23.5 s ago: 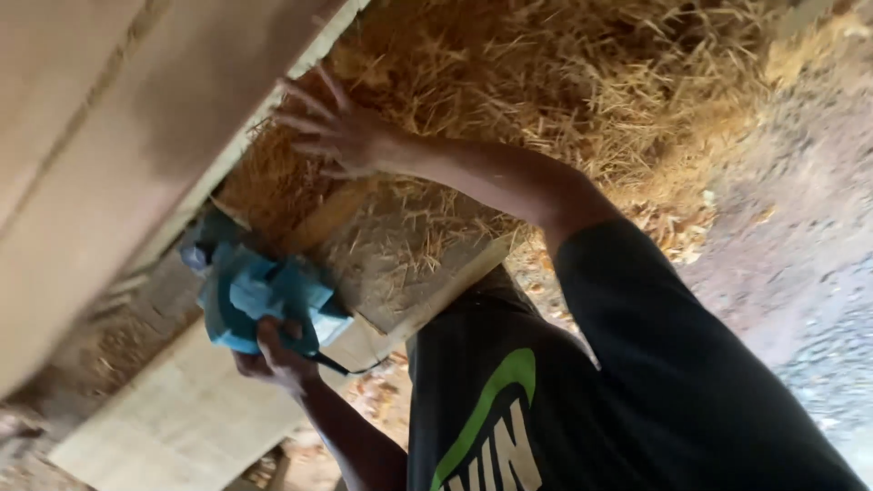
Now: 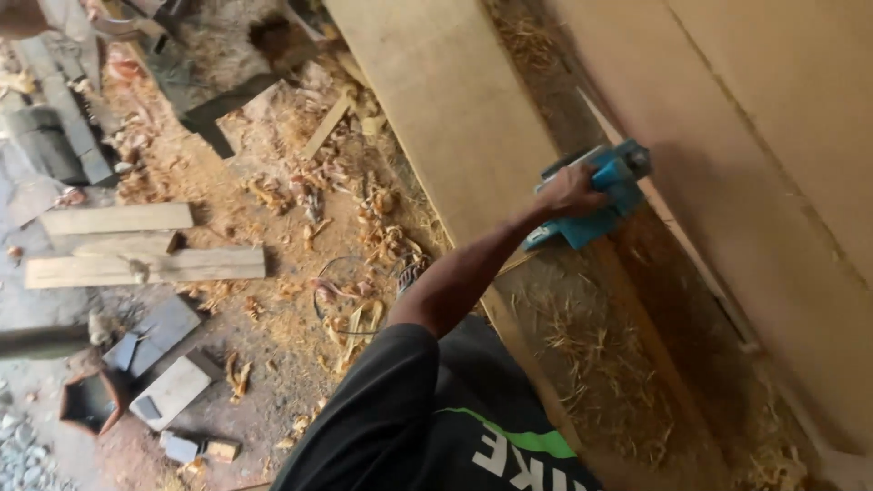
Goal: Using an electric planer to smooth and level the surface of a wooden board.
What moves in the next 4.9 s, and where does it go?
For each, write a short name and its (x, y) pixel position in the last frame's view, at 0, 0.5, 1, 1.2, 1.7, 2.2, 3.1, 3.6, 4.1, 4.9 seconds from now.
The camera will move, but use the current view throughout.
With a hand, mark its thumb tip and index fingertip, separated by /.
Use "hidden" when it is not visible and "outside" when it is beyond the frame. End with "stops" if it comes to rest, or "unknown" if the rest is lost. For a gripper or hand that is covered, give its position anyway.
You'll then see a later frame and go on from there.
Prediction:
blue electric planer: (593, 195) (588, 202) (596, 199) (595, 200) (595, 204) (594, 215) (460, 286) (553, 236) (516, 254) (569, 231)
left hand: (612, 199)/(604, 190) (599, 201)/(600, 180) (597, 208)/(602, 182) (599, 206)/(600, 188) (593, 219)/(593, 197) (602, 218)/(602, 181) (430, 310)/(435, 289) (531, 246)/(534, 228) (487, 271)/(493, 252) (552, 240)/(549, 227)

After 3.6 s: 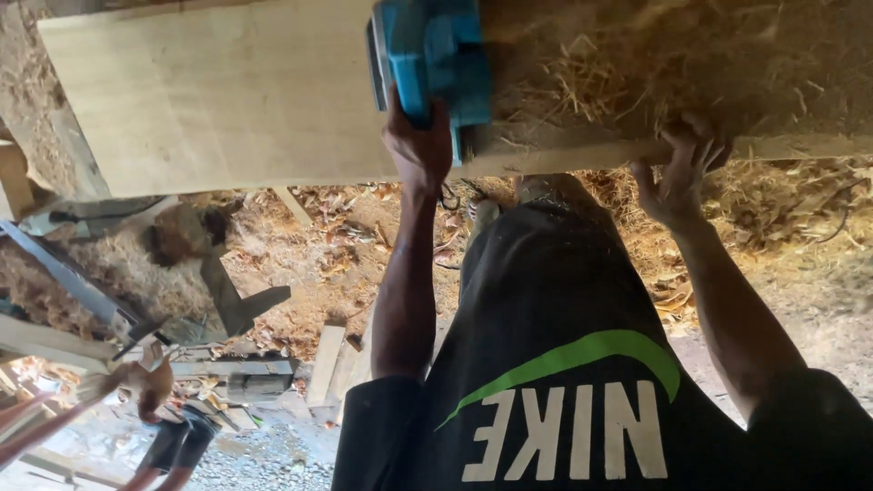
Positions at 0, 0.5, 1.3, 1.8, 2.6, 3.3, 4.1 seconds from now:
blue electric planer: (431, 57) (438, 119) (432, 31) (432, 59) (447, 189) (445, 69) (437, 136)
left hand: (432, 98)/(411, 81) (443, 165)/(424, 147) (434, 65)/(418, 57) (435, 100)/(420, 88) (457, 245)/(443, 244) (440, 46)/(426, 48) (448, 194)/(434, 180)

